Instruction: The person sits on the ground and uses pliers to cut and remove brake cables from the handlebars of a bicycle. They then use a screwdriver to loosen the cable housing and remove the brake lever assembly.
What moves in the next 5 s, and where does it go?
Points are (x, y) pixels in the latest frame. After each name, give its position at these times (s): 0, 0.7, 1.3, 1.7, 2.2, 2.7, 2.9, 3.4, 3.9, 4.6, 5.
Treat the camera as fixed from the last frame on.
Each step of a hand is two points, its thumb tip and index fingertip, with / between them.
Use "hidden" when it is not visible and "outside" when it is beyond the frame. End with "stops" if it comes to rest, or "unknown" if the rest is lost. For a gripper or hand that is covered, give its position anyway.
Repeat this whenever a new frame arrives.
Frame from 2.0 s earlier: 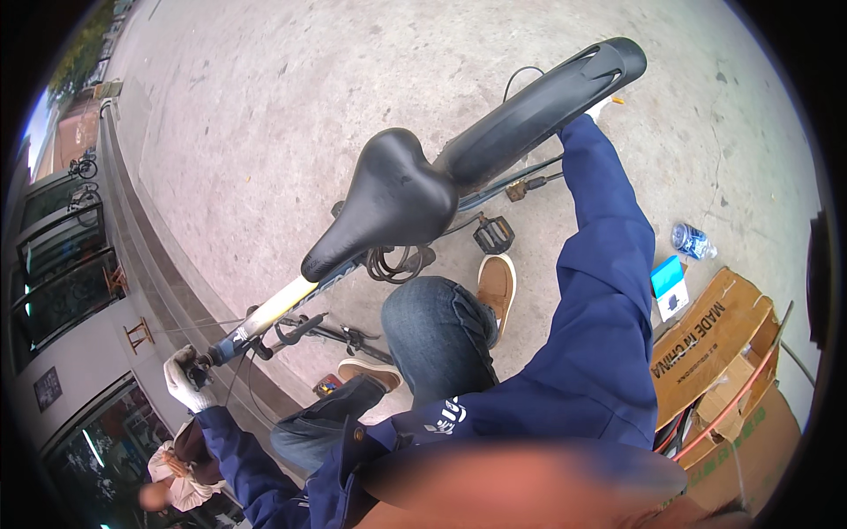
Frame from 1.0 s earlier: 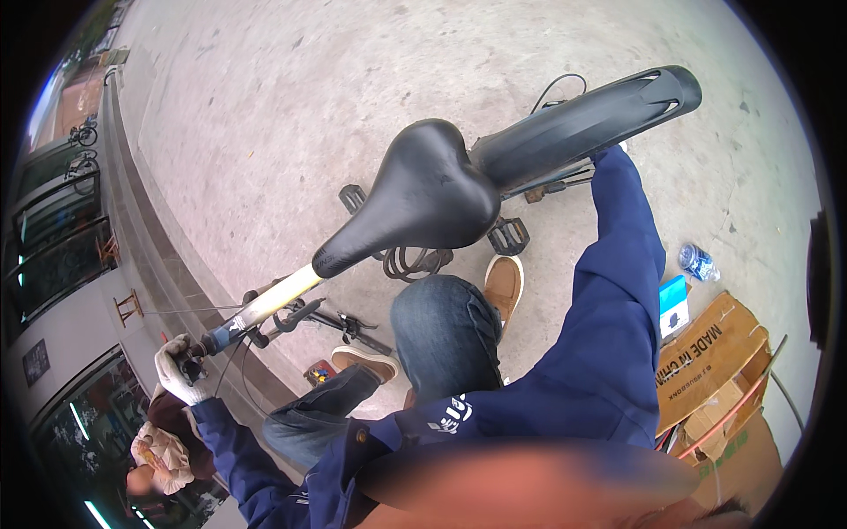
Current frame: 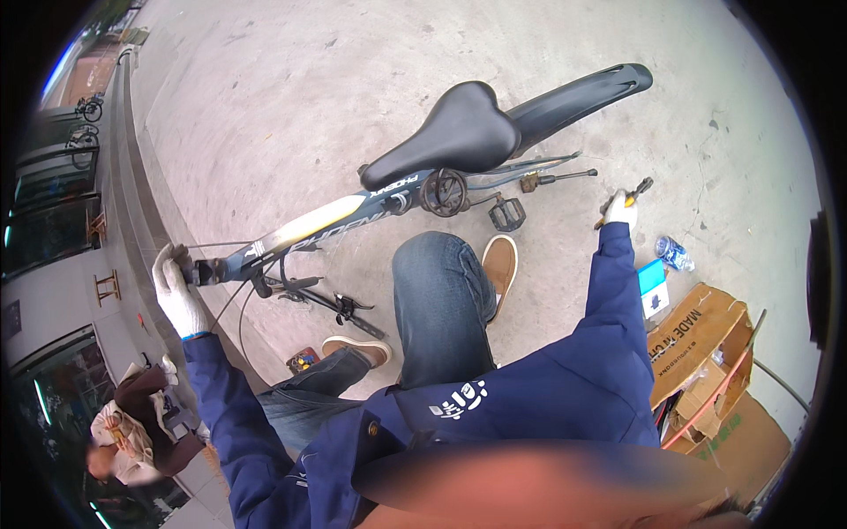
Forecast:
blue Phoenix bicycle frame with saddle: (337, 218) (300, 248) stops
yellow-handled cable cutters: (637, 193) (286, 297) (229, 354) (242, 346) (244, 347) (249, 349) (251, 352) (244, 361) (254, 341) (215, 381) (202, 380)
left hand: (166, 263)/(170, 250) (247, 377)/(248, 368) (281, 377)/(283, 353) (283, 377)/(286, 359) (284, 379)/(287, 360) (288, 379)/(293, 361) (282, 382)/(287, 362) (271, 386)/(272, 370) (268, 374)/(268, 355) (221, 372)/(228, 357) (214, 375)/(227, 358)
right hand: (619, 188)/(617, 192) (274, 291)/(270, 283) (224, 334)/(231, 339) (248, 325)/(249, 319) (252, 331)/(253, 325) (259, 329)/(260, 325) (262, 325)/(263, 324) (253, 328)/(253, 328) (263, 334)/(262, 326) (357, 315)/(364, 305) (421, 308)/(428, 307)

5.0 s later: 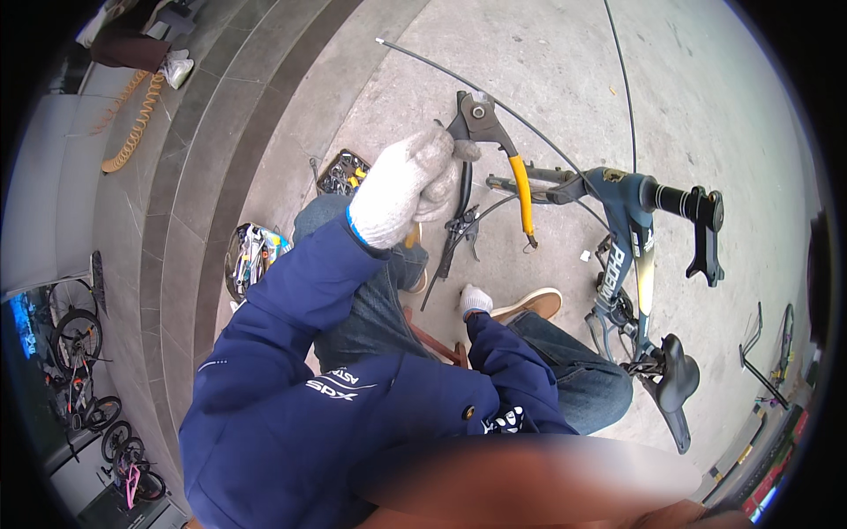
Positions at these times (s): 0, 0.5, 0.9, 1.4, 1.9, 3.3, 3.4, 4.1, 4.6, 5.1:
yellow-handled cable cutters: (476, 143) (479, 147) (508, 189) (523, 206) (529, 216) (530, 214) (530, 214) (538, 256) (624, 283) (618, 280)
small dark metal spring: (463, 295) (459, 286) (508, 301) (507, 269) (504, 271) (521, 257) (521, 256) hidden hidden hidden
left hand: (440, 133)/(474, 157) (441, 141)/(475, 157) (467, 175)/(501, 199) (488, 195)/(482, 236) (496, 204)/(494, 238) (515, 236)/(516, 228) (515, 237)/(516, 229) (521, 244)/(533, 205) (511, 267)/(519, 256) (515, 303)/(532, 297)
right hand: (468, 291)/(468, 294) (465, 289)/(468, 285) (538, 288)/(550, 263) (535, 247)/(547, 236) (531, 250)/(545, 239) (536, 238)/(556, 217) (537, 238)/(556, 217) (505, 274)/(495, 240) (639, 266)/(628, 247) (636, 249)/(620, 246)

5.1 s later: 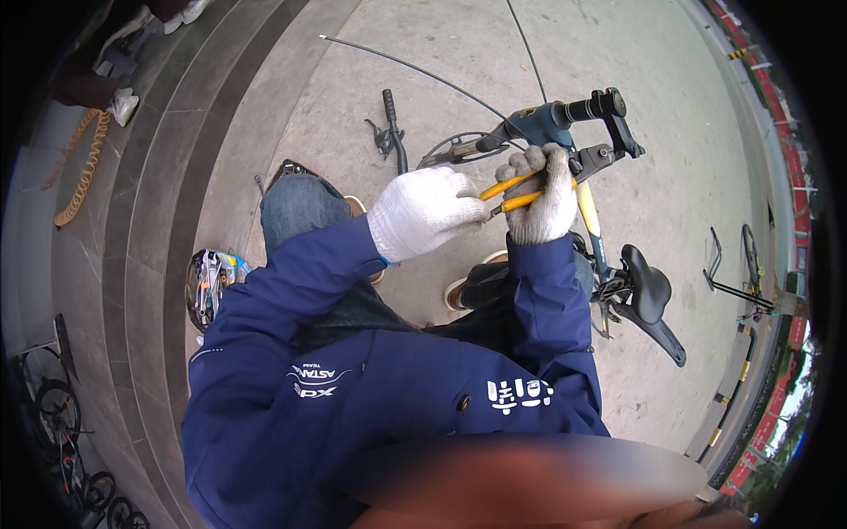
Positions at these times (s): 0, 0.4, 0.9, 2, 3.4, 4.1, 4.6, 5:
blue Phoenix bicycle frame with saddle: (586, 212) (586, 212) (586, 212) (586, 212) (560, 184) (573, 178) (572, 183) (572, 186)
yellow-handled cable cutters: (553, 179) (546, 184) (554, 180) (546, 180) (252, 310) (225, 302) (218, 304) (220, 293)
left hand: (470, 225)/(484, 212) (471, 230)/(477, 218) (471, 211)/(473, 201) (475, 214)/(483, 208) (261, 305)/(269, 301) (237, 290)/(238, 285) (225, 294)/(228, 288) (239, 274)/(242, 269)
right hand: (560, 152)/(547, 154) (555, 152)/(540, 154) (564, 154)/(542, 154) (543, 157)/(524, 154) (577, 198)/(571, 192) (581, 197)/(578, 196) (582, 198)/(581, 201) (581, 204)/(579, 203)

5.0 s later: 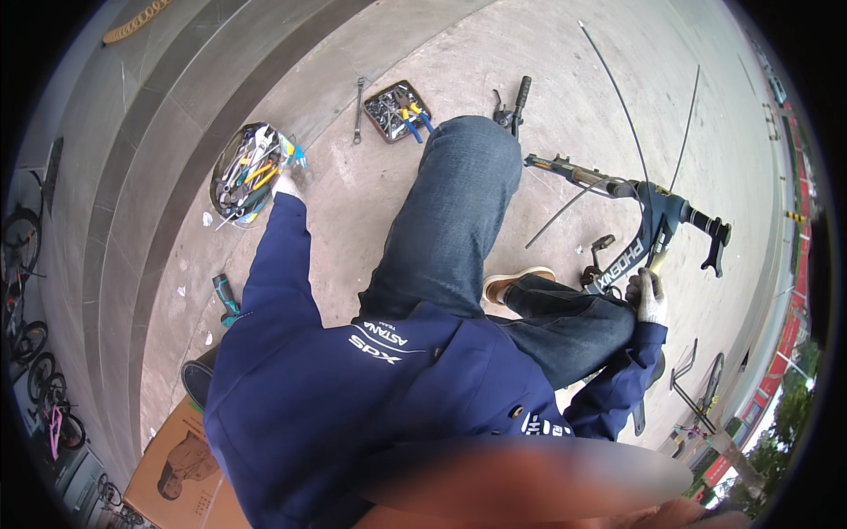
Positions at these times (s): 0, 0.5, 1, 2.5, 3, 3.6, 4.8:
left hand: (285, 165)/(290, 161) (386, 168)/(389, 169) (381, 189)/(375, 186) (400, 198)/(389, 188) (388, 137)/(388, 134) (392, 122)/(394, 120) (393, 124)/(394, 118)
right hand: (644, 273)/(641, 270) (641, 277)/(638, 274) (643, 288)/(637, 282) (646, 276)/(642, 273) (645, 285)/(642, 281) (644, 293)/(641, 290) (640, 300)/(638, 295)

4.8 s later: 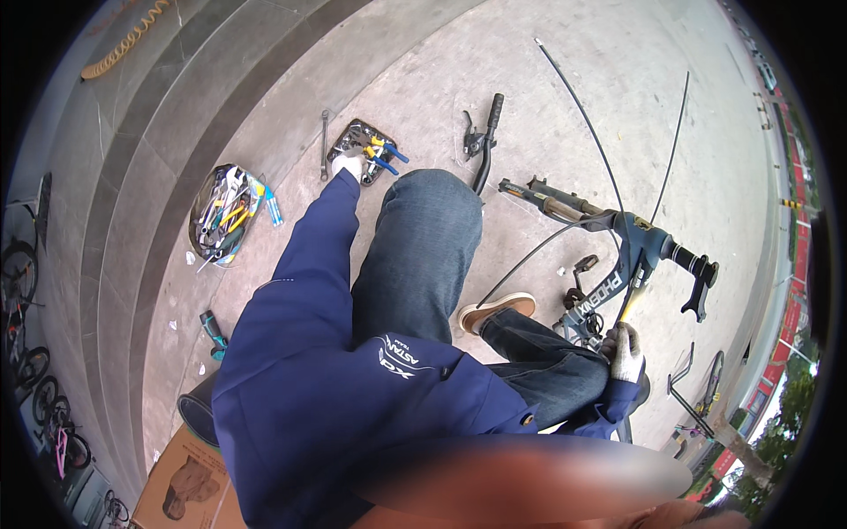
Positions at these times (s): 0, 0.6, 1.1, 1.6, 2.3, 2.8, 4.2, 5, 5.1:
black handlebar with brake levers: (486, 161) (486, 161) (486, 161) (486, 161) (491, 142) (590, 179) outside hidden hidden
L-shaped metal hex key: hidden (464, 95) (583, 281) (577, 269) (572, 270) (544, 244) (550, 259) (522, 337) (520, 335)
left hand: (361, 155)/(363, 147) (448, 115)/(469, 117) (570, 292)/(577, 296) (471, 175)/(456, 166) (460, 126)/(454, 131) (483, 21)/(475, 45) (384, 77)/(431, 138) (443, 128)/(478, 187) (451, 135)/(489, 195)
right hand: (621, 330)/(619, 324) (619, 307)/(621, 291) (601, 277)/(602, 268) (577, 284)/(577, 277) (571, 276)/(572, 270) (550, 251)/(548, 240) (542, 270)/(550, 246) (524, 269)/(518, 277) (522, 266)/(515, 275)

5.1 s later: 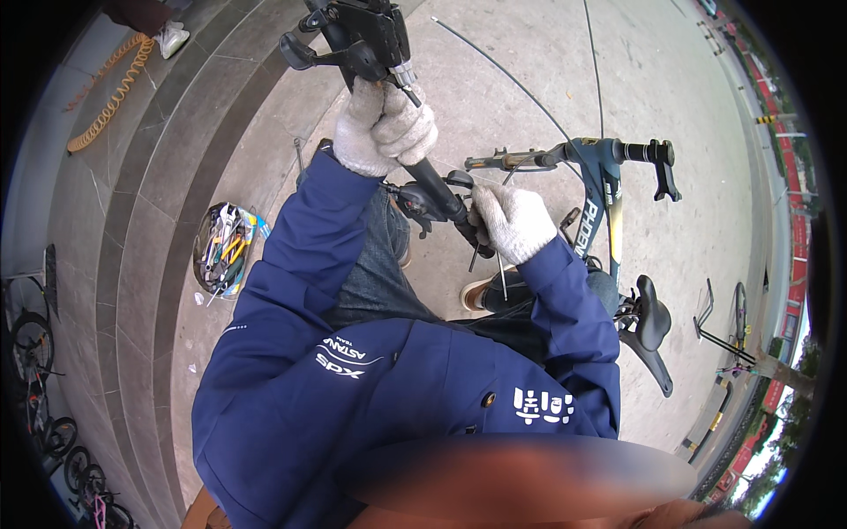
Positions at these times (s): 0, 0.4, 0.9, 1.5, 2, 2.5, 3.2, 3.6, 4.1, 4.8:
black handlebar with brake levers: (400, 140) (405, 141) (423, 138) (384, 128) (396, 148) (401, 160) (400, 162) (425, 162) stops
L-shaped metal hex key: (499, 262) (482, 260) (479, 259) (490, 226) (476, 203) (457, 164) (488, 234) (468, 206) (466, 207) (483, 196)
left hand: (354, 77)/(396, 110) (381, 100)/(422, 131) (438, 127)/(462, 123) (362, 44)/(381, 75) (382, 47)/(402, 75) (421, 68)/(428, 96) (393, 59)/(405, 87) (396, 61)/(410, 90) (388, 62)/(404, 88) (383, 62)/(401, 89)
right hand: (476, 194)/(478, 210) (476, 190)/(472, 225) (467, 191)/(468, 220) (495, 230)/(500, 224) (475, 208)/(482, 199) (466, 151)/(456, 134) (482, 232)/(480, 207) (462, 208)/(460, 194) (469, 207)/(461, 194) (520, 188)/(519, 173)

